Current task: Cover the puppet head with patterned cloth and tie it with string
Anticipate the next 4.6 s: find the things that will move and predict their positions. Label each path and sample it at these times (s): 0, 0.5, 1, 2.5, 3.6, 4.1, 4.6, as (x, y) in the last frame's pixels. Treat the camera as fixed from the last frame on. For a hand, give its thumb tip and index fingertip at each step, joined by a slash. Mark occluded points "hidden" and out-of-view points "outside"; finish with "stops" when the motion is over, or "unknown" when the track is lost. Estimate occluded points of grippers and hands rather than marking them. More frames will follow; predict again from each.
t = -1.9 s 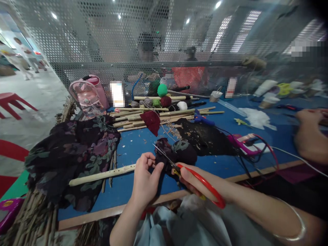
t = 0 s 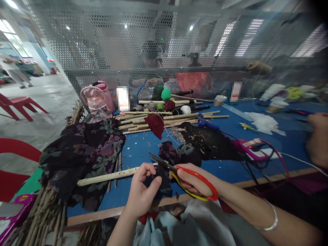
scissors with red and yellow handles: (177, 172) (227, 192) (230, 196) (231, 186) (195, 178) (183, 172) (179, 170)
small dark cloth scrap: (161, 182) (171, 229) hidden hidden hidden hidden hidden
left hand: (156, 180)/(154, 178) (169, 235)/(177, 227) (161, 162)/(161, 159) (154, 163)/(155, 159) (158, 161)/(158, 161) (158, 163)/(160, 165) (159, 165)/(161, 166)
right hand: (177, 169)/(176, 181) (244, 198)/(209, 191) (245, 203)/(219, 201) (233, 193)/(215, 184) (194, 167)/(188, 192) (181, 158)/(177, 180) (177, 156)/(172, 178)

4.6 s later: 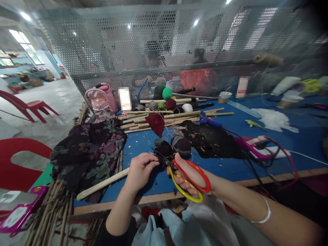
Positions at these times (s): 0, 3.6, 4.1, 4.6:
bamboo stick puppet with patterned cloth head tied with string: (160, 154) (165, 153) (166, 157) (166, 160)
left hand: (157, 162)/(159, 162) (165, 153)/(157, 140) (161, 157)/(162, 157) (161, 170)/(165, 171)

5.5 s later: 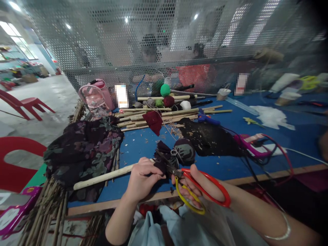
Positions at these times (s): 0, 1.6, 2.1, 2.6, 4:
scissors with red and yellow handles: (184, 175) (223, 165) (205, 150) (222, 154) (222, 154)
bamboo stick puppet with patterned cloth head tied with string: (161, 160) (165, 160) (163, 148) (171, 155) (162, 159)
left hand: (164, 173)/(163, 178) (170, 212)/(185, 197) (152, 152)/(152, 150) (156, 160)/(157, 152) (154, 165)/(155, 163)
right hand: (192, 164)/(177, 187) (212, 165)/(212, 159) (205, 155)/(204, 154) (193, 146)/(191, 132) (193, 158)/(191, 150)

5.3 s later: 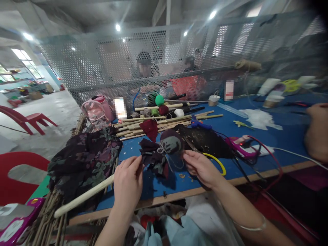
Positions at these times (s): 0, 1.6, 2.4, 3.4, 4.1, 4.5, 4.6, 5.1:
scissors with red and yellow handles: (202, 154) (202, 154) (215, 159) hidden hidden hidden hidden (172, 179)
left hand: (139, 165)/(142, 158) (144, 165)/(146, 159) (147, 161)/(144, 157) (146, 166)/(146, 163) (144, 163)/(145, 160) (151, 165)/(150, 158) (150, 163)/(152, 163) (149, 165)/(151, 165)
right hand: (186, 153)/(183, 161) (189, 176)/(188, 175) (211, 167)/(214, 155) unknown

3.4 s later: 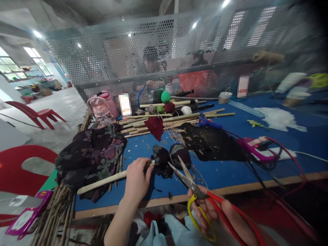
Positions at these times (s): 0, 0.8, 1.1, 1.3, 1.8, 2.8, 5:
scissors with red and yellow handles: hidden hidden hidden hidden (182, 184) (172, 181) (167, 167)
left hand: (151, 165)/(151, 162) (148, 162)/(150, 159) (156, 165)/(156, 157) (155, 162)/(157, 163) (154, 164)/(156, 165) (152, 166)/(155, 167) (150, 156)/(152, 161)

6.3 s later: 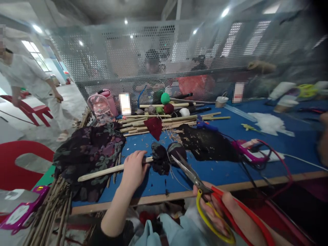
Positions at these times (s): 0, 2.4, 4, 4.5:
scissors with red and yellow handles: (204, 189) hidden hidden (205, 197)
bamboo stick puppet with patterned cloth head tied with string: (157, 159) (160, 156) (168, 155) (165, 156)
left hand: (146, 163)/(148, 156) (154, 150)/(154, 149) (169, 128)/(176, 126) (158, 139)/(164, 143)

